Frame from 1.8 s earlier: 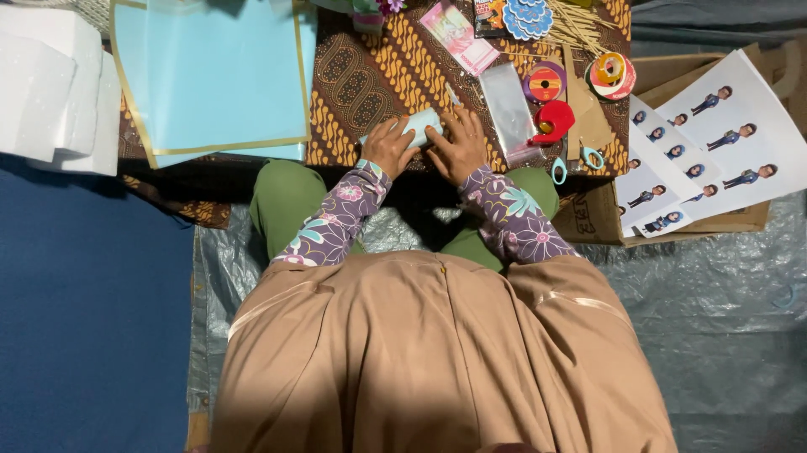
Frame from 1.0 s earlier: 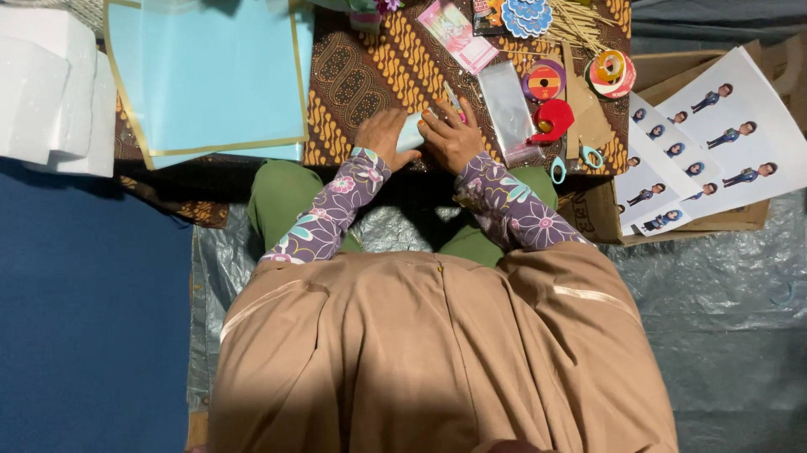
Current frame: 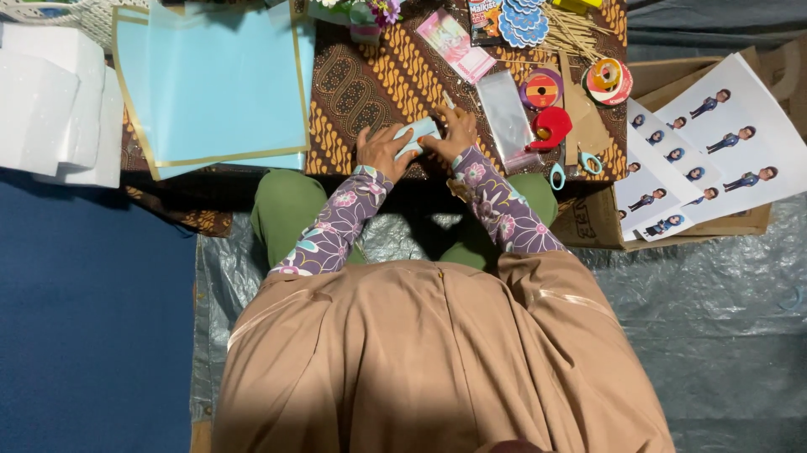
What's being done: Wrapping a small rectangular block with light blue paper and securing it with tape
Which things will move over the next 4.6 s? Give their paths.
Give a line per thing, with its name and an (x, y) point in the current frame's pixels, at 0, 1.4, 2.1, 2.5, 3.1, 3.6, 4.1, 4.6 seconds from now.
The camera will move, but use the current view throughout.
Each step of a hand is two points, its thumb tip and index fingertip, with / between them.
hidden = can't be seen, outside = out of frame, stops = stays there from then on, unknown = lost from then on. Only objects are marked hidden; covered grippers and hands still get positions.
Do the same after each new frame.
right hand: (420, 141)/(437, 109) (418, 135)/(417, 116) (419, 132)/(417, 118) (416, 133)/(415, 117) (415, 130)/(415, 118) (416, 124)/(416, 119) (424, 125)/(419, 129) (421, 137)/(423, 133)

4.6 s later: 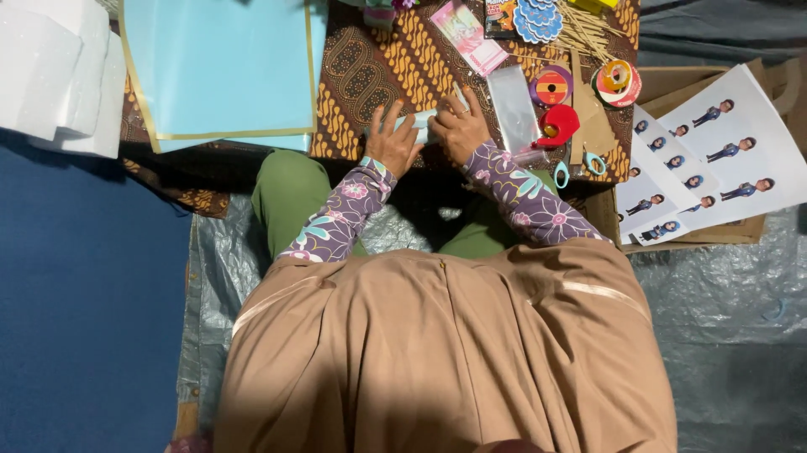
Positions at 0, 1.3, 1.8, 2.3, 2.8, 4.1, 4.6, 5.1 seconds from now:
block wrapped in light blue paper: (414, 126) (416, 125) (412, 124) (396, 120) (392, 115) (443, 84) (447, 90) (444, 103)
red tape dispenser: (557, 125) (572, 117) (559, 123) (448, 129) (457, 120) (432, 150) stops
left hand: (425, 143)/(416, 128) (424, 145)/(421, 125) (422, 142)/(416, 124) (406, 134)/(399, 117) (402, 129)/(394, 113) (451, 107)/(448, 83) (455, 112)/(457, 92) (451, 119)/(455, 104)
right hand: (430, 125)/(431, 121) (523, 126)/(543, 113) (551, 130)/(576, 114) (450, 134)/(445, 109) (472, 143)/(477, 125) (435, 152)/(438, 157) (434, 156)/(433, 160) (436, 157)/(447, 170)

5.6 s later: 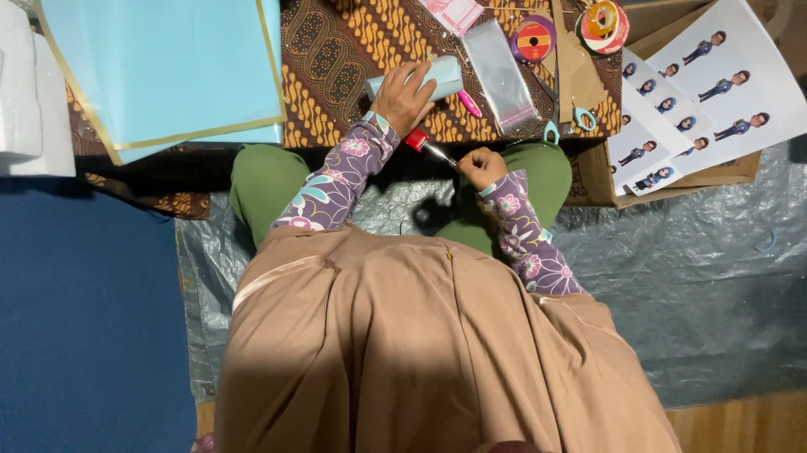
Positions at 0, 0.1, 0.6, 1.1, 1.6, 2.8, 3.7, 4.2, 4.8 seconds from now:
block wrapped in light blue paper: (421, 81) (422, 80) (422, 82) (422, 79) (426, 69) (418, 61) (425, 60) (428, 49) (432, 49)
strip of clear tape: (440, 154) (439, 156) (428, 151) (433, 189) (473, 113) (448, 81) (448, 70) (450, 65) hidden
left hand: (431, 102)/(431, 82) (431, 102)/(433, 81) (431, 103)/(433, 82) (432, 102)/(433, 79) (434, 91)/(433, 70) (433, 84)/(428, 65) (439, 82)/(434, 62) (443, 72)/(438, 51) (448, 67)/(443, 51)
right hand: (461, 165)/(461, 171) (458, 166)/(460, 174) (431, 155)/(444, 170) (429, 185)/(451, 191) (472, 114)/(466, 105) (459, 69)/(445, 62) (448, 71)/(451, 86) (450, 64)/(454, 80) (456, 68)/(455, 69)

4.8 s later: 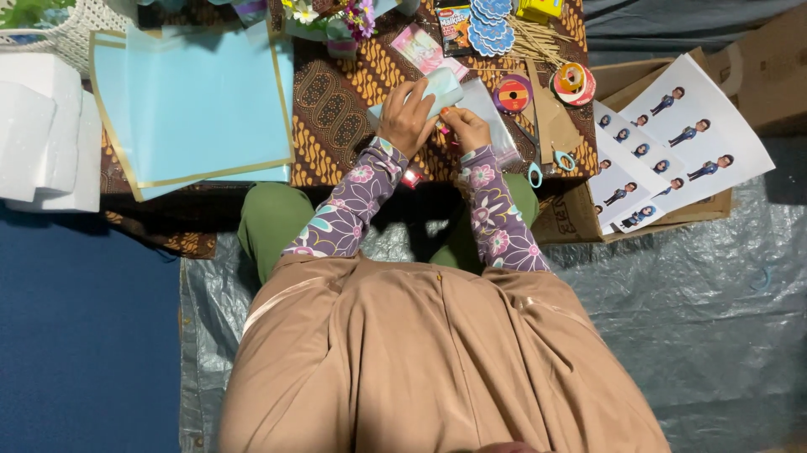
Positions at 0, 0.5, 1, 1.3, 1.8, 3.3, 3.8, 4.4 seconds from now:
block wrapped in light blue paper: (422, 97) (426, 97) (426, 99) (427, 98) (432, 97) (424, 131) (425, 128) (419, 135)
left hand: (436, 111)/(431, 97) (444, 110)/(438, 98) (438, 115)/(431, 99) (443, 114)/(438, 95) (443, 120)/(434, 100) (437, 162)/(434, 139) (434, 162)/(427, 137) (411, 139)/(392, 122)
right hand: (444, 113)/(443, 114) (447, 117)/(447, 119) (448, 118)/(447, 118) (450, 116)/(452, 114) (450, 112)/(463, 106) (449, 141)/(452, 89) (454, 129)/(462, 92) (447, 134)/(454, 95)

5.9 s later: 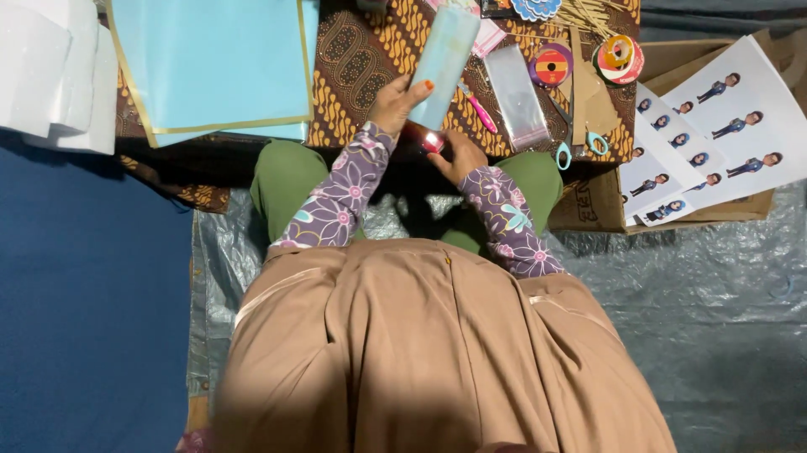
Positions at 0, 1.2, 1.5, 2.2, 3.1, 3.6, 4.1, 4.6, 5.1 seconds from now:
block wrapped in light blue paper: (443, 65) (474, 84) (473, 86) (475, 86) (480, 91) (482, 91) stops
red tape dispenser: (426, 137) (436, 149) (435, 151) stops
strip of clear tape: hidden hidden hidden (445, 161) (495, 180) (506, 133) stops
left hand: (429, 87)/(430, 80) (466, 111)/(449, 81) (467, 111)/(450, 82) (466, 109)/(451, 80) (469, 109)/(460, 87) (478, 107)/(463, 85) (480, 111)/(461, 85) (484, 114)/(462, 86) (484, 117)/(463, 85)
right hand: (430, 155)/(440, 133) (433, 146)/(439, 135) (441, 155)/(450, 164) (449, 166)/(467, 182) (492, 172)/(495, 173) (498, 115)/(496, 112) (494, 117)/(495, 117) (496, 104)/(501, 118) (490, 106)/(501, 121)

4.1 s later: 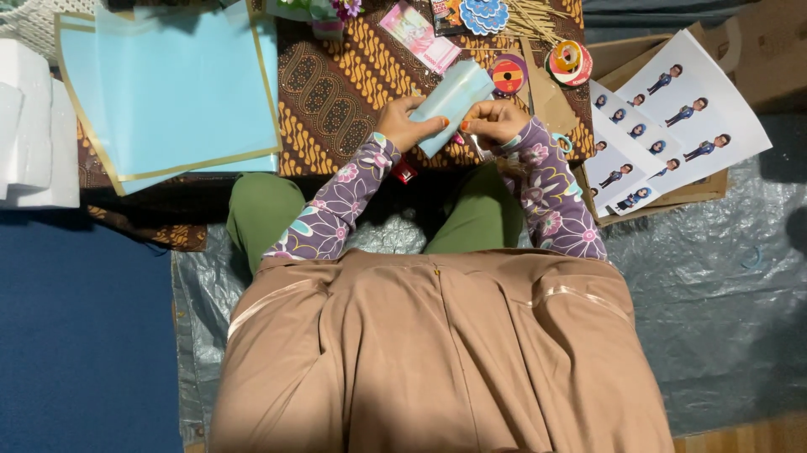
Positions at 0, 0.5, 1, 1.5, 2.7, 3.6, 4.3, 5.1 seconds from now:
block wrapped in light blue paper: (450, 107) (452, 107) (452, 107) (453, 104) (427, 86) (427, 98) (426, 120) (314, 117)
red tape dispenser: (403, 171) (403, 171) (403, 171) (403, 171) (403, 171) (403, 171) (403, 171) (393, 155)
strip of clear tape: (473, 143) (475, 140) (474, 142) (471, 140) (442, 110) hidden hidden hidden
left hand: (448, 123)/(427, 101) (452, 126)/(428, 101) (452, 129)/(428, 100) (450, 125)/(428, 100) (422, 100)/(403, 82) (414, 107)/(414, 111) (413, 133)/(400, 96) (292, 97)/(300, 92)
right hand: (461, 128)/(463, 128) (462, 115)/(469, 127) (457, 118)/(469, 130) (455, 118)/(468, 131) (456, 108)/(448, 103) (452, 107)/(452, 98) (433, 135)/(436, 111) (400, 189)/(416, 158)

